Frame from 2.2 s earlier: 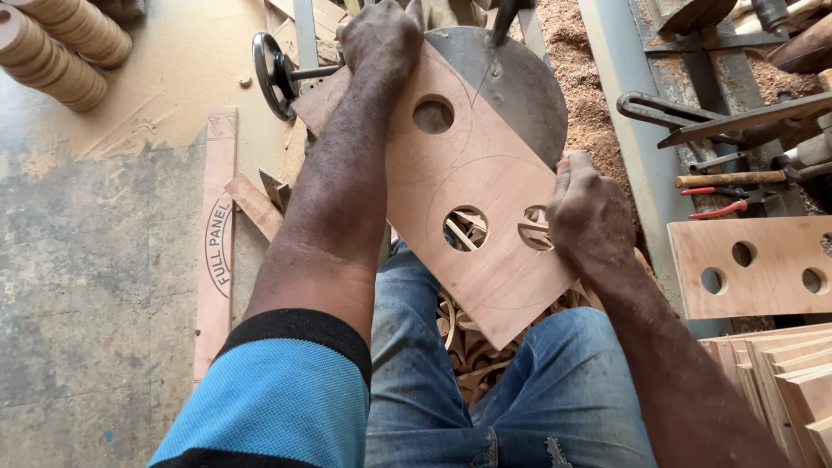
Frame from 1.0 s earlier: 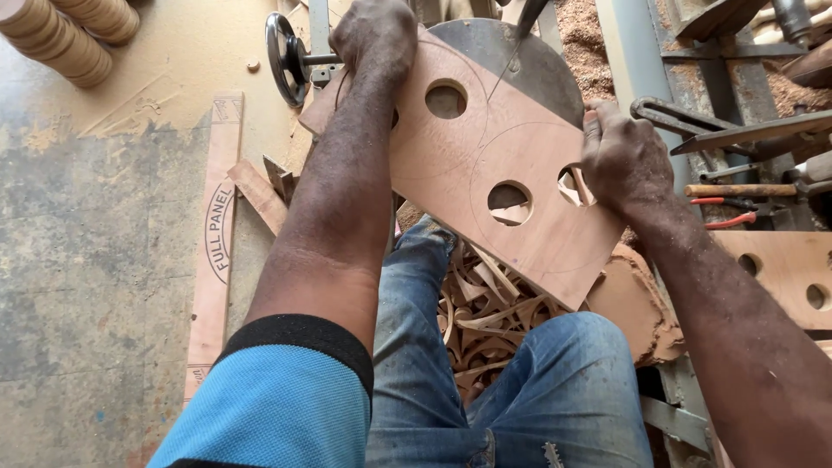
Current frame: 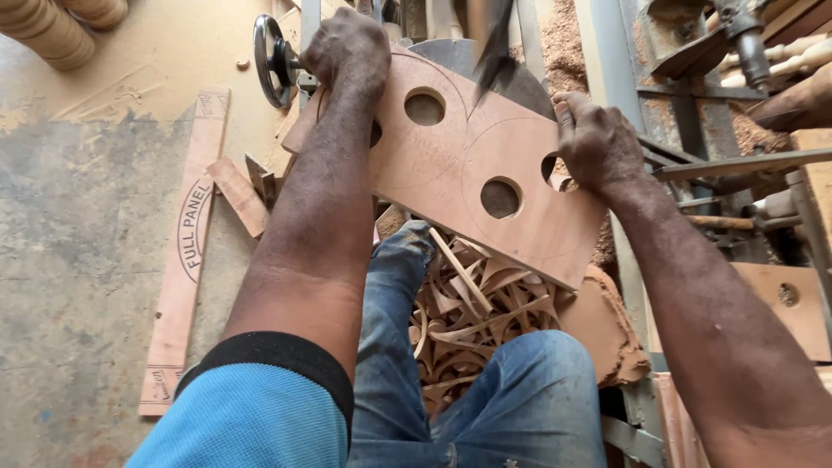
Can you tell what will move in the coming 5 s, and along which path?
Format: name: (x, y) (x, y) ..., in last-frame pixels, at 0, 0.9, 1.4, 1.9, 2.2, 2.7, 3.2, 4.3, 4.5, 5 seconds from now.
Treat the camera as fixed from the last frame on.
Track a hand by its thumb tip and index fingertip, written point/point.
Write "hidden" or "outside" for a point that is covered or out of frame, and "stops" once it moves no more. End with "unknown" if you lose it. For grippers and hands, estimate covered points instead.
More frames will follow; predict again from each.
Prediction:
plywood board with holes: (452, 153) (458, 140) (451, 147) (461, 146) (466, 138) (462, 135) (466, 129) (455, 112) (450, 116) (444, 111)
left hand: outside/(363, 47) (353, 0)/(354, 50) (378, 23)/(337, 53) (346, 110)/(335, 141) (342, 98)/(347, 132) (348, 106)/(350, 132) (352, 105)/(352, 134) (343, 115)/(341, 138) (339, 121)/(346, 147) (336, 122)/(346, 143)
right hand: (560, 106)/(555, 105) (553, 72)/(548, 71) (544, 116)/(563, 95) (495, 149)/(519, 128) (497, 136)/(525, 111) (495, 136)/(520, 107) (502, 130)/(523, 103) (496, 106)/(507, 76) (489, 101)/(497, 82) (484, 90)/(494, 82)

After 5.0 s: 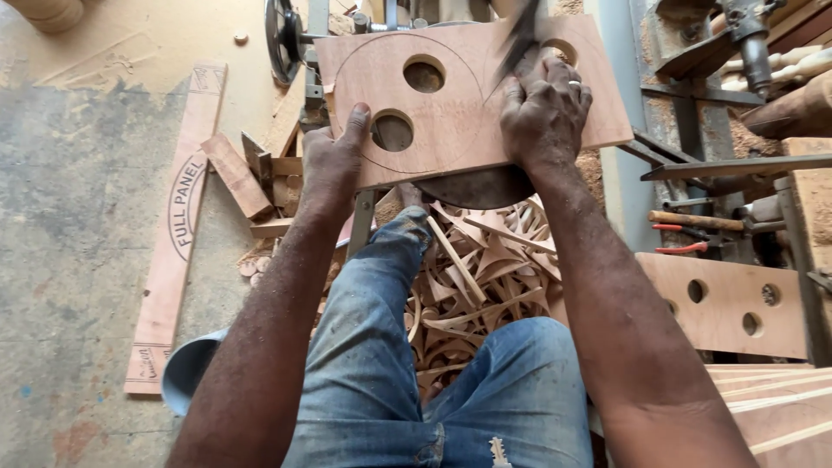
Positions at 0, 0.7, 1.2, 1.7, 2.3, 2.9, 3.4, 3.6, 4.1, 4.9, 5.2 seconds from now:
plywood board with holes: (471, 101) (458, 87) (454, 82) (441, 72) (424, 69) (409, 58) (403, 58) (399, 56) (392, 49) stops
left hand: (363, 107)/(369, 129) (360, 108)/(348, 139) (365, 108)/(362, 144) (358, 108)/(364, 146) (351, 112)/(350, 133) (344, 115)/(338, 130) (340, 119)/(332, 132) (342, 122)/(328, 133) (342, 125)/(321, 133) (444, 156)/(415, 63) (445, 142)/(411, 69)
right hand: (511, 82)/(519, 75) (500, 61)/(502, 34) (499, 52)/(498, 33) (485, 36)/(484, 10) (467, 26)/outside (471, 12)/outside (469, 9)/(485, 7) (463, 1)/outside (456, 11)/(479, 14) outside/(487, 10) outside

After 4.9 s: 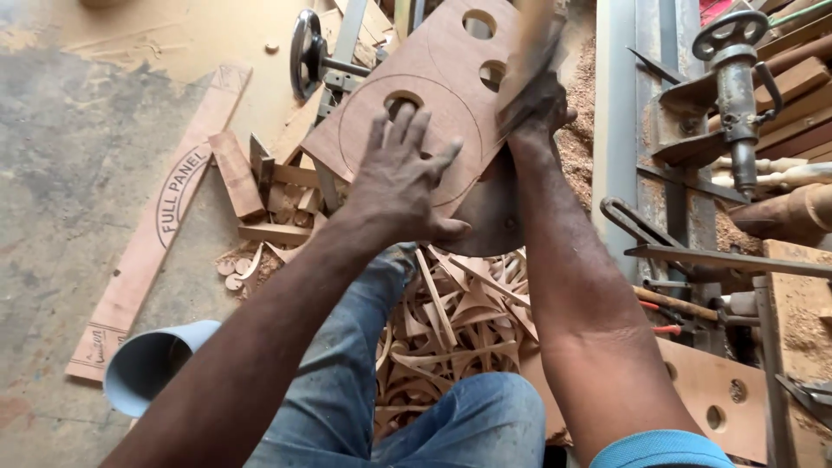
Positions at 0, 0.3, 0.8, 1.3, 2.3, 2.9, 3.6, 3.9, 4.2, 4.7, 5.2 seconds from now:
plywood board with holes: (435, 97) (439, 95) (437, 94) (429, 94) (432, 91) (423, 88) (428, 85) (436, 106) (454, 126) (499, 93) (500, 175)
wooden disc with two holes: hidden hidden hidden hidden hidden hidden hidden (423, 153) (442, 170) (459, 176) (177, 251)
left hand: (467, 221)/(459, 124) (471, 206)/(453, 127) (480, 202)/(453, 123) (486, 198)/(447, 124) (494, 190)/(450, 121) (495, 187)/(445, 119) (497, 193)/(450, 122) (465, 195)/(417, 150) (384, 166)/(372, 163) (421, 177)/(415, 152) (112, 270)/(119, 259)
right hand: (516, 59)/(535, 82) (517, 53)/(548, 55) (510, 45)/(541, 50) (506, 38)/(527, 40) (506, 49)/(518, 53) (495, 118)/(503, 123) (510, 109)/(513, 117) outside outside (600, 54)/(581, 50) (563, 113)/(554, 102)

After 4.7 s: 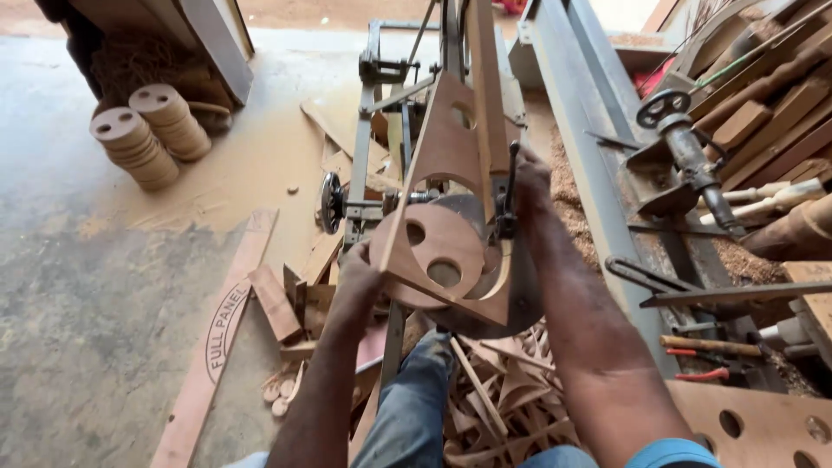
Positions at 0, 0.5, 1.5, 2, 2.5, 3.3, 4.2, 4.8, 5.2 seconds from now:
plywood board with holes: (445, 189) (468, 249) (465, 227) (438, 195) (440, 210) (443, 238) (411, 252) (412, 260) (418, 273)
wooden disc with two holes: (429, 255) (205, 368) (177, 448) (122, 424) outside hidden hidden hidden hidden
curved plywood offcut: hidden hidden hidden hidden hidden (543, 235) (539, 352) (556, 333) (556, 333)
left hand: (399, 261)/(392, 244) (151, 394)/(155, 385) outside/(94, 458) outside outside (317, 268)/(309, 242) (425, 219)/(412, 193) (415, 224)/(410, 203) (414, 239)/(408, 216)
right hand: (511, 148)/(498, 148) (500, 192)/(492, 186) (517, 298)/(513, 288) (518, 271)/(516, 268) unknown

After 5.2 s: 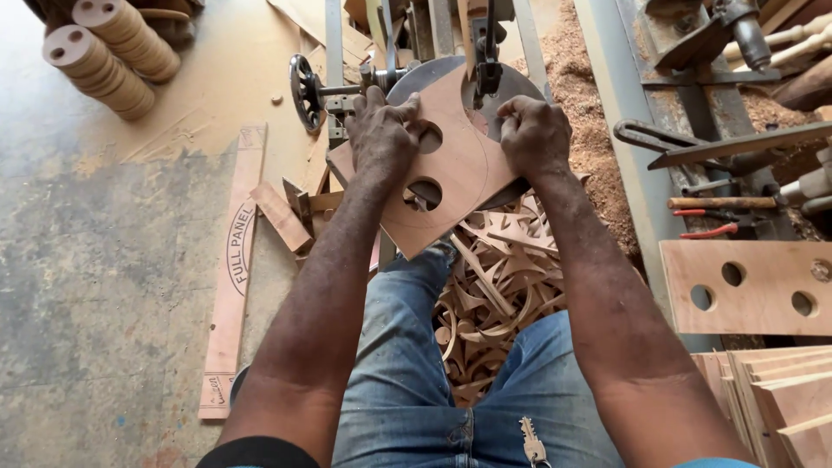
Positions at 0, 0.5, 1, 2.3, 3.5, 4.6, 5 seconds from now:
plywood board with holes: (435, 162) (436, 162) (434, 152) (439, 130) (447, 128) (429, 123) (427, 121)
left hand: (426, 124)/(416, 98) (425, 118)/(411, 97) (435, 112)/(423, 88) (453, 91)/(447, 60) (449, 85)/(439, 57) (461, 150)/(450, 125) (457, 145)/(445, 122)
right hand: (511, 112)/(501, 113) (511, 104)/(501, 105) (516, 103)/(505, 108) (539, 108)/(528, 107) (539, 89)/(532, 86) (512, 65)/(526, 68) (507, 73)/(521, 65)

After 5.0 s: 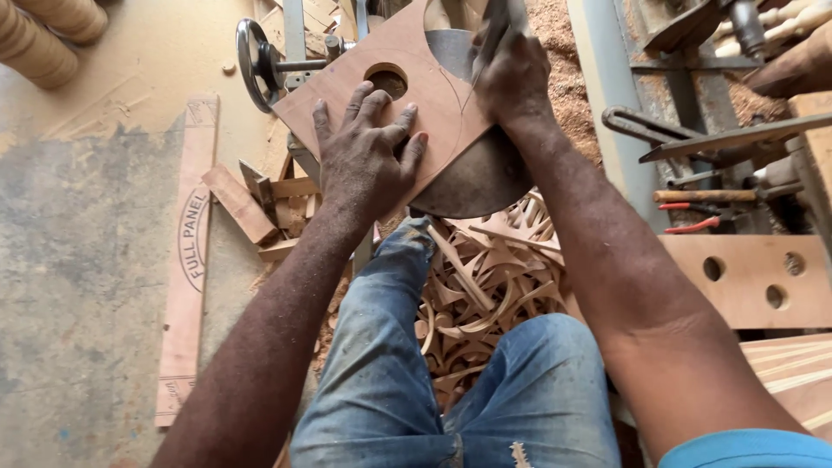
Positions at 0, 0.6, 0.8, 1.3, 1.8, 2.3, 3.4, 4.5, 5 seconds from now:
plywood board with holes: (390, 107) (375, 106) (370, 105) (363, 105) (360, 103) (355, 101) (342, 108) (378, 104) (361, 113)
left hand: (424, 139)/(411, 111) (416, 130)/(399, 104) (412, 127)/(394, 101) (409, 122)/(388, 100) (406, 114)/(383, 95) (402, 109)/(378, 93) (391, 102)/(362, 90) (434, 95)/(397, 3) (414, 101)/(382, 20)
right hand: (481, 52)/(496, 43) (464, 31)/(454, 27) (459, 28)/(448, 22) (448, 18)/(441, 12) (437, 9)/(430, 0) outside outside outside (424, 171)/(429, 147)

